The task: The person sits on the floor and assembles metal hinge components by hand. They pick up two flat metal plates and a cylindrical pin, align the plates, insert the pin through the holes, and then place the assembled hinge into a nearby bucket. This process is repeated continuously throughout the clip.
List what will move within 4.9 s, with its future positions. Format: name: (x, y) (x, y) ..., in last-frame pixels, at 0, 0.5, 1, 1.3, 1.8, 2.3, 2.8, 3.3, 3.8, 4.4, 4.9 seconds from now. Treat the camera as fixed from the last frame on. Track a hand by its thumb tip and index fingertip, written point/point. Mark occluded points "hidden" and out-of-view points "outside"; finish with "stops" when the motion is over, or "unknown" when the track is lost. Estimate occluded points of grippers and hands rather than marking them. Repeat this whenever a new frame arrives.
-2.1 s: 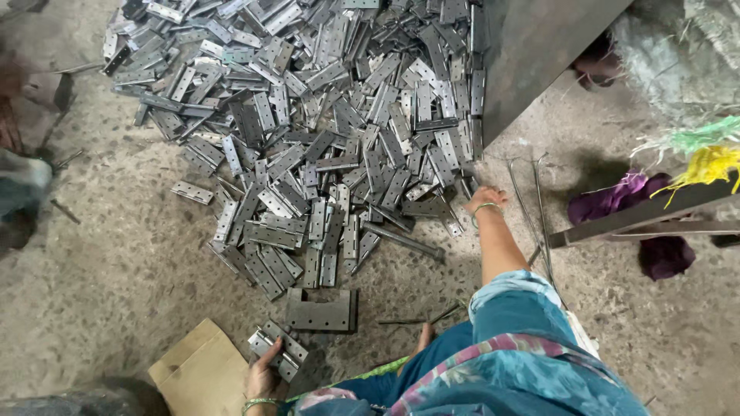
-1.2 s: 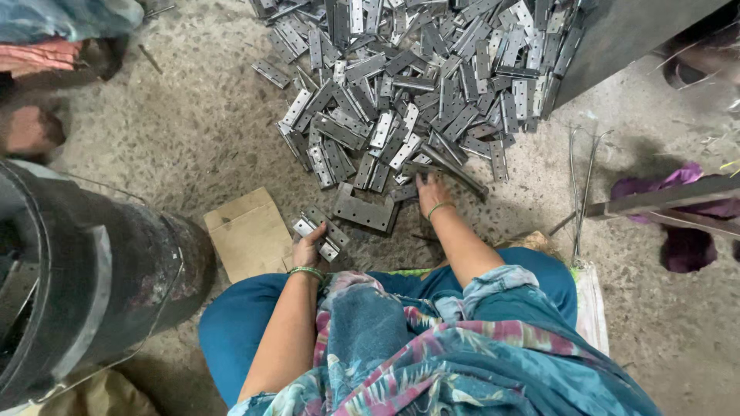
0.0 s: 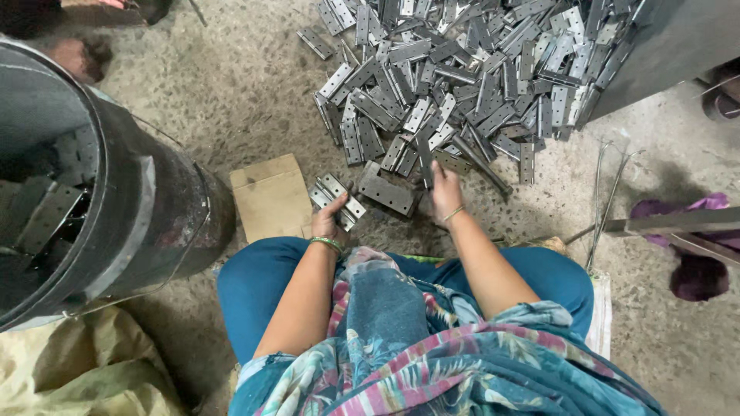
steel hinge: (424, 162) (407, 189) (370, 196) (373, 196) hidden hidden hidden hidden hidden hidden hidden
steel hinge: hidden (441, 186) (441, 186) (441, 186) (431, 179) (431, 184) (404, 197) (403, 184) (405, 195) (407, 191) (400, 196)
left hand: (345, 196)/(340, 187) (347, 198)/(346, 191) (358, 194)/(355, 190) (350, 196)/(355, 192) (349, 198)/(354, 195) (333, 189)/(340, 188) stops
right hand: (433, 167)/(426, 177) (409, 197)/(415, 193) (382, 200)/(384, 192) (384, 194)/(386, 188) (426, 182)/(433, 168) (436, 192)/(440, 188) (409, 197)/(405, 202) (411, 196)/(408, 197) (409, 197)/(404, 205) (410, 197)/(408, 204) (405, 202)/(403, 207)

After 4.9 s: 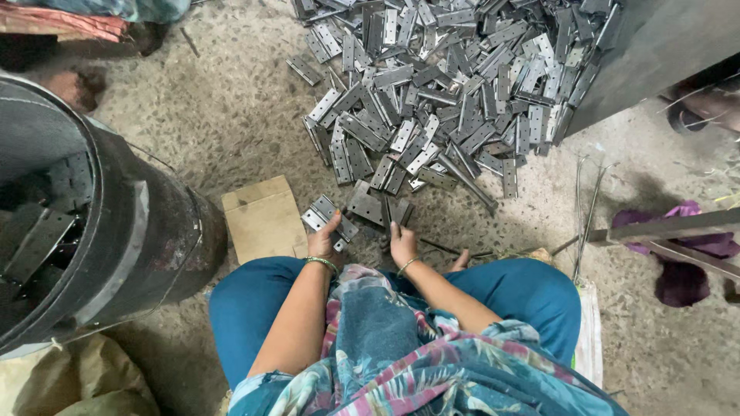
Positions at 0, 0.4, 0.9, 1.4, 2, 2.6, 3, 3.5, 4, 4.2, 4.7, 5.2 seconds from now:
steel hinge: (387, 216) (386, 202) (380, 209) (355, 222) (368, 223) hidden hidden hidden hidden hidden hidden hidden
steel hinge: (437, 178) (437, 178) (437, 178) (437, 178) (437, 178) (431, 188) (427, 193) (421, 175) (398, 209) (396, 212) (394, 208) (399, 205)
left hand: (338, 216)/(332, 210) (342, 218)/(332, 210) (351, 220)/(339, 212) (355, 223)/(339, 213) (355, 226)/(346, 214) (346, 223)/(343, 219) (339, 220)/(342, 218) (334, 212)/(336, 209) stops
right hand: (392, 221)/(391, 227) (393, 218)/(394, 219) (387, 221)/(389, 222) (375, 235)/(375, 223) (387, 220)/(386, 218) (406, 186)/(417, 177) (444, 198)/(441, 185) (425, 188)/(426, 175) (404, 210)/(401, 217) (405, 213)/(400, 216) (400, 217)/(397, 219) (399, 220)/(398, 223)

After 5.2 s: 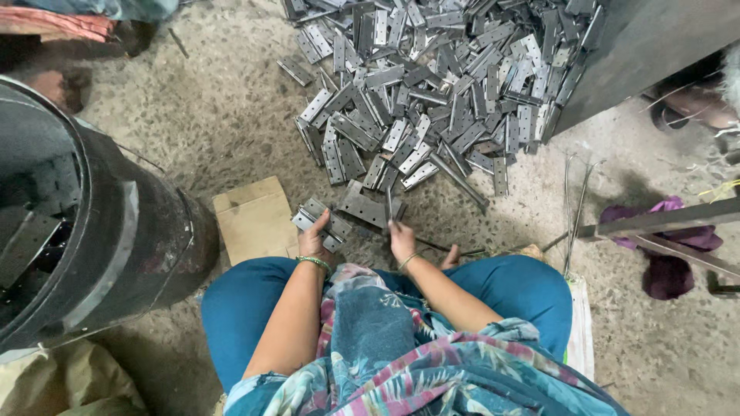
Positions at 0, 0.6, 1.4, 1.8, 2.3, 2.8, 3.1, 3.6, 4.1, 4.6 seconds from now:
stack of metal hinges: (321, 224) (322, 217) (330, 216) (330, 211) (325, 217) (327, 214) (329, 216) (330, 211) (334, 216) (337, 214)
steel hinge: (390, 205) (385, 199) (360, 223) (359, 221) (361, 213) (360, 217) (344, 198) hidden hidden hidden
steel hinge: (414, 158) (414, 158) (414, 158) (414, 158) (414, 158) (414, 158) (414, 158) (406, 152) (401, 161) (401, 177)
left hand: (327, 213)/(322, 207) (331, 212)/(323, 207) (348, 216)/(339, 208) (353, 215)/(338, 209) (345, 223)/(330, 213) (342, 221)/(335, 208) (320, 213)/(321, 210) (306, 203)/(325, 196) (333, 212)/(336, 206) (313, 202)/(333, 199)
right hand: (390, 220)/(389, 222) (386, 221)/(386, 223) (367, 229)/(367, 219) (367, 224)/(367, 220) (373, 221)/(379, 214) (376, 217)/(372, 221) (361, 220)/(358, 208) (395, 166)/(408, 144) (390, 180)/(407, 130) (404, 179)/(411, 159)

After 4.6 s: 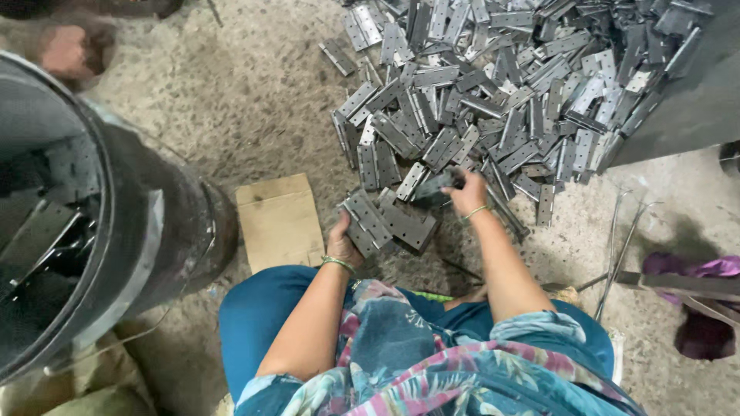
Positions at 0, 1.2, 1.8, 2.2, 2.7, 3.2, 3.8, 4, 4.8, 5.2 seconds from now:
stack of metal hinges: (365, 223) (361, 222) (361, 222) (350, 216) (348, 220) stops
steel hinge: hidden (443, 151) (457, 170) (438, 177) (415, 212) (366, 218) hidden hidden hidden hidden
steel hinge: hidden hidden hidden (456, 164) (456, 164) (456, 164) (454, 166) (452, 168) (438, 196) (421, 209)
left hand: (342, 208)/(363, 205) (369, 221)/(367, 215) (368, 218)/(370, 212) (361, 214)/(365, 208) (356, 213)/(356, 207) (342, 211)/(359, 209) (357, 214)/(360, 212) stops
right hand: (440, 189)/(450, 169) (416, 160)/(450, 129) (458, 177)/(465, 177) (451, 193)/(446, 190) (428, 217)/(426, 213) (359, 262)/(359, 239) (435, 176)/(464, 168) (435, 182)/(461, 173) (447, 210)/(440, 209) (430, 223)/(432, 217)

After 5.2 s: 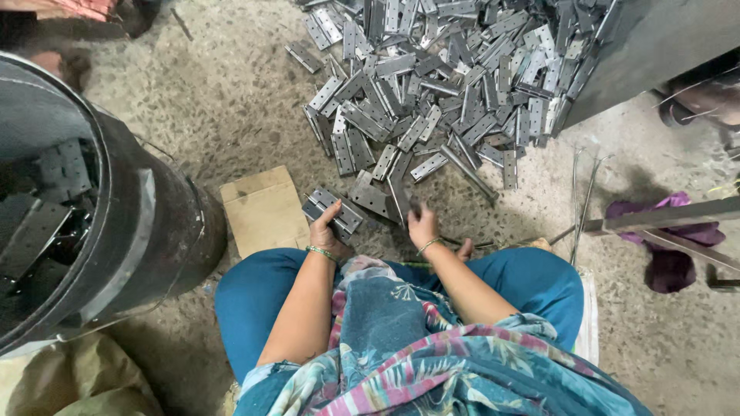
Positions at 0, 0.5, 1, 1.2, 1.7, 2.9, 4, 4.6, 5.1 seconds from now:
stack of metal hinges: (334, 214) (334, 215) (335, 213) (332, 211) (333, 216) (370, 214) (375, 204) (381, 203) (385, 202)
steel hinge: (400, 199) (401, 199) (402, 203) (398, 200) (395, 211) (377, 206) hidden hidden hidden
thick metal rod: (469, 172) (469, 172) (469, 172) (469, 172) (469, 172) (469, 172) (465, 176) (430, 164) (430, 189)
left hand: (336, 204)/(336, 203) (337, 204)/(335, 202) (338, 203)/(339, 201) (338, 204)/(340, 201) (337, 204)/(336, 201) (377, 221)/(381, 216) (386, 213)/(376, 188) (391, 210)/(378, 186) (392, 211)/(381, 187)
right hand: (410, 211)/(411, 205) (413, 210)/(414, 204) (406, 215)/(410, 213) (405, 216)/(410, 213) (406, 221)/(412, 218) (375, 238)/(382, 207) (475, 199)/(483, 182) (443, 202)/(442, 203) (426, 227)/(426, 223)

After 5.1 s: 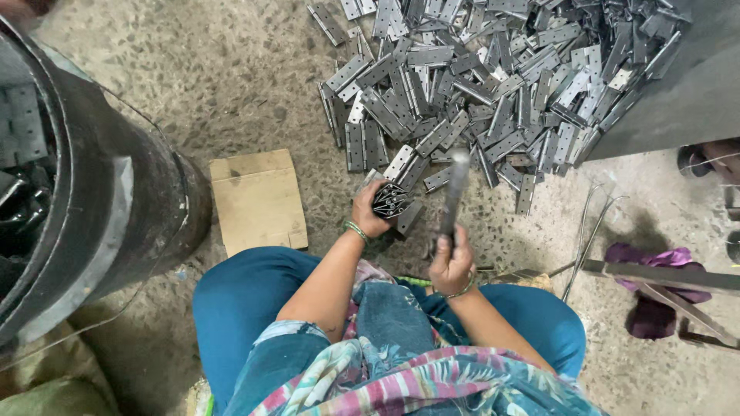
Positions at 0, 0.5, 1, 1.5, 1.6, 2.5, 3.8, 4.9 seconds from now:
stack of metal hinges: (390, 201) (390, 203) (388, 200) (392, 197) (394, 198) (388, 201) (302, 182) hidden
thick metal rod: (452, 205) (439, 219) (404, 205) (411, 197) (433, 216) (405, 198) (429, 182) (429, 182)
left hand: (396, 212)/(388, 184) (394, 213)/(389, 185) (394, 212)/(389, 183) (391, 211)/(389, 183) (392, 212)/(389, 182) (391, 212)/(388, 180) (319, 213)/(271, 152) (398, 215)/(372, 168)
right hand: (433, 239)/(433, 234) (432, 239)/(434, 230) (413, 232)/(418, 235) (420, 231)/(421, 233) (421, 237)/(423, 232) (415, 224)/(420, 224) (451, 184)/(462, 178) (456, 196)/(463, 188)

